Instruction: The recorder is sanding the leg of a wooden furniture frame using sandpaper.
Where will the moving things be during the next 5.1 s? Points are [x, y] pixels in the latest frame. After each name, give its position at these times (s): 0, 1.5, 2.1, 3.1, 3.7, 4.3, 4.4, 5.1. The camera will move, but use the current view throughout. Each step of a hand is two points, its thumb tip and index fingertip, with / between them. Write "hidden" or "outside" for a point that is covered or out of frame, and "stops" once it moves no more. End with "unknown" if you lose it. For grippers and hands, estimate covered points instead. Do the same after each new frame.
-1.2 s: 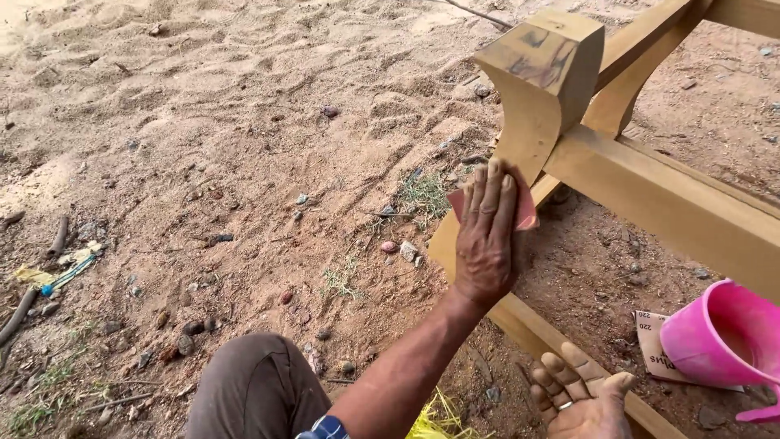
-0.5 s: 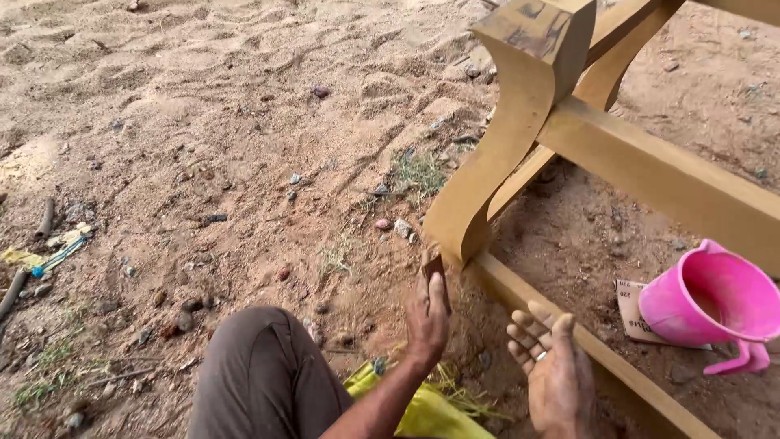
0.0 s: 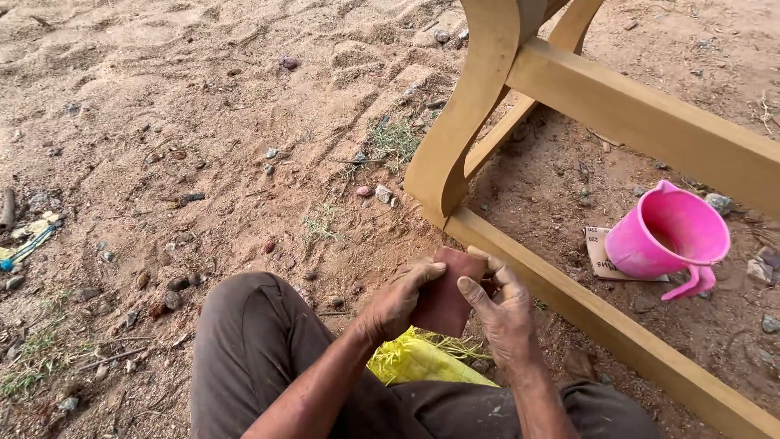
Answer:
reddish sandpaper piece: [447, 293] [453, 234] [476, 144] [494, 152] [463, 192] [474, 174] [504, 134] [459, 189]
left hand: [438, 266]/[451, 273] [455, 237]/[447, 215] [478, 170]/[478, 123] [469, 164]/[486, 138] [447, 197]/[465, 173] [453, 187]/[467, 163] [482, 161]/[495, 130] [444, 202]/[455, 178]
right hand: [466, 283]/[471, 257] [442, 283]/[455, 262] [457, 273]/[462, 248] [469, 269]/[465, 253] [489, 264]/[481, 247] [497, 261]/[491, 245] stops

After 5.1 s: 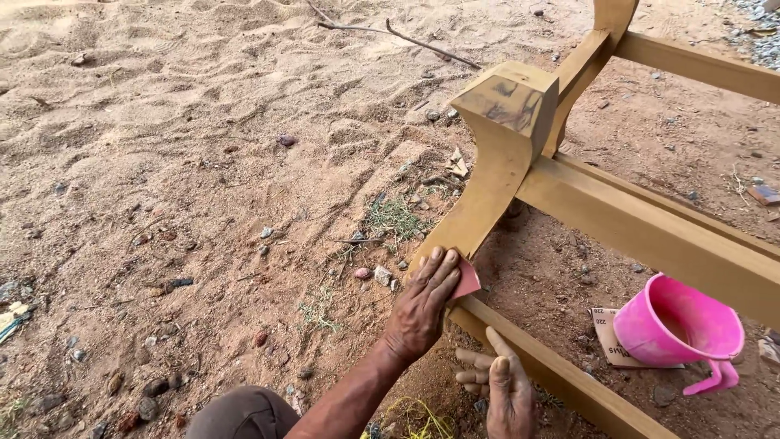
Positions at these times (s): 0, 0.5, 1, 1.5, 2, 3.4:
reddish sandpaper piece: [461, 278] [453, 296] [503, 318] [475, 277] [483, 253] [472, 260]
left hand: [445, 290]/[456, 268] [419, 310]/[442, 286] [477, 352]/[484, 300] [450, 311]/[458, 267] [444, 275]/[463, 237] [442, 280]/[461, 236]
right hand: [505, 356]/[495, 331] [485, 365]/[480, 340] [493, 311]/[485, 291] [467, 262]/[475, 267] [476, 233]/[480, 250] [476, 233]/[484, 249]

